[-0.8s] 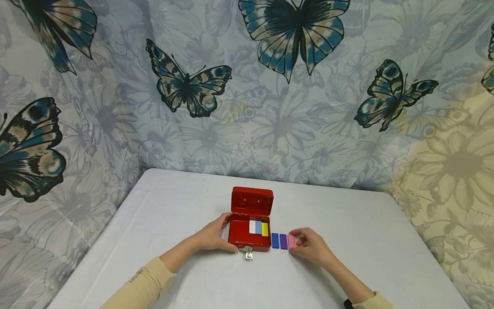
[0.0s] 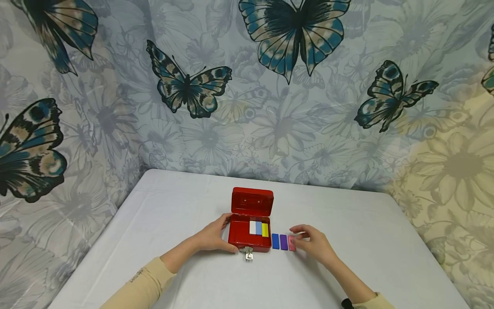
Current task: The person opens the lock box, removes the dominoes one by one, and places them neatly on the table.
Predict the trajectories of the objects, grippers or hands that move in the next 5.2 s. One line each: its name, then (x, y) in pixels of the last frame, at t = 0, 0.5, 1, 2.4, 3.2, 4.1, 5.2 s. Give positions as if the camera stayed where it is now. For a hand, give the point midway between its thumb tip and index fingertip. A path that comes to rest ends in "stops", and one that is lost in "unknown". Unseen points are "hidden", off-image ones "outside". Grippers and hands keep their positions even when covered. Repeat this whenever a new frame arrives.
white domino: (253, 227) (253, 227) (253, 227) (253, 227) (252, 229) (250, 228) (240, 232)
right hand: (298, 237) (294, 232) (284, 227) (262, 229) (255, 231) (257, 229) (248, 233)

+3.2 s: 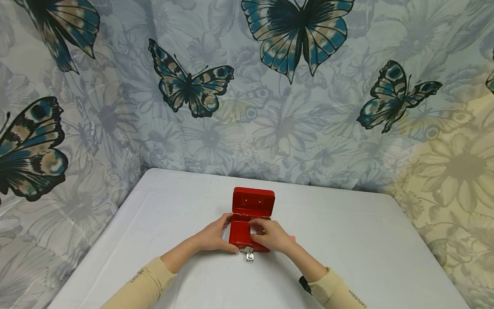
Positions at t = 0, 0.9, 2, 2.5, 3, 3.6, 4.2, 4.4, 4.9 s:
white domino: (253, 229) (251, 228) (241, 232) (237, 234) stops
right hand: (256, 231) (258, 229) (249, 233) (246, 235) stops

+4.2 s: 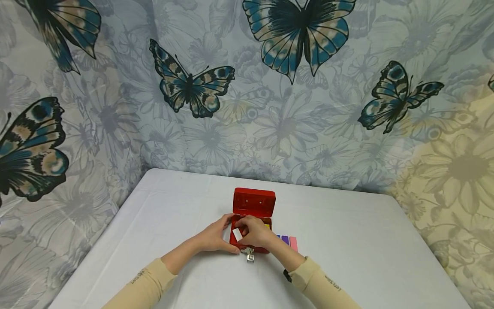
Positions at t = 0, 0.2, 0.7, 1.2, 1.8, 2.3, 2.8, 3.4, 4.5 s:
white domino: (238, 234) (238, 234) (238, 234) (240, 233) (246, 230) (257, 227) (270, 228) (287, 232) (304, 241)
right hand: (244, 237) (243, 237) (243, 237) (245, 235) (251, 233) (262, 229) (276, 229) (293, 233) (310, 243)

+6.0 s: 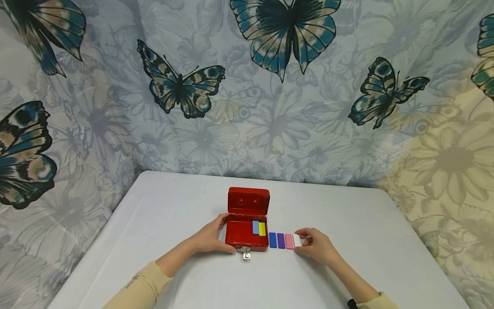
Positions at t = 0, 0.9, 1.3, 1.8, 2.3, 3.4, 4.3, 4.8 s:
right hand: (303, 243) (304, 241) (304, 233) (298, 227) (286, 223) (266, 224) (258, 231) (255, 232)

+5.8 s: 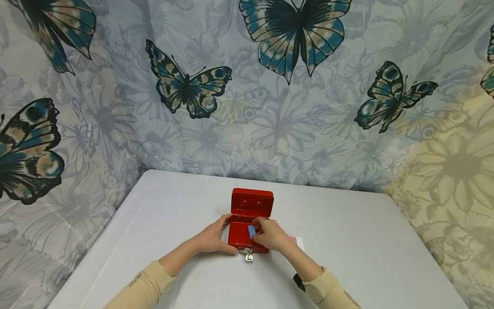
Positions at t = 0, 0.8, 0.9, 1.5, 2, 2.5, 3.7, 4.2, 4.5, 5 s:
light blue domino: (252, 232) (243, 234) (242, 235) (237, 235) (237, 235) (237, 235) (239, 231) (245, 230) (247, 229) (255, 229)
right hand: (259, 233) (251, 235) (250, 236) (245, 236) (243, 236) (242, 237) (245, 234) (250, 232) (252, 231) (260, 230)

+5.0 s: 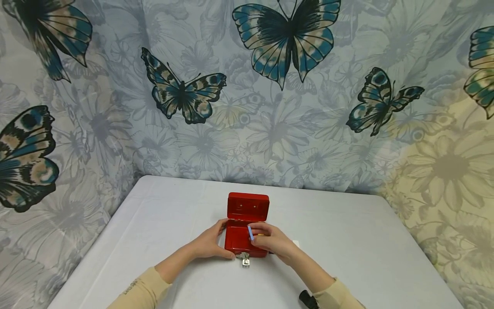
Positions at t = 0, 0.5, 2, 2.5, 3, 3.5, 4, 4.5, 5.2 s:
light blue domino: (251, 233) (258, 232) (297, 241) (302, 244) stops
right hand: (257, 234) (264, 233) (303, 242) (309, 246) (311, 249) (310, 250) (310, 250) (311, 249) (309, 243)

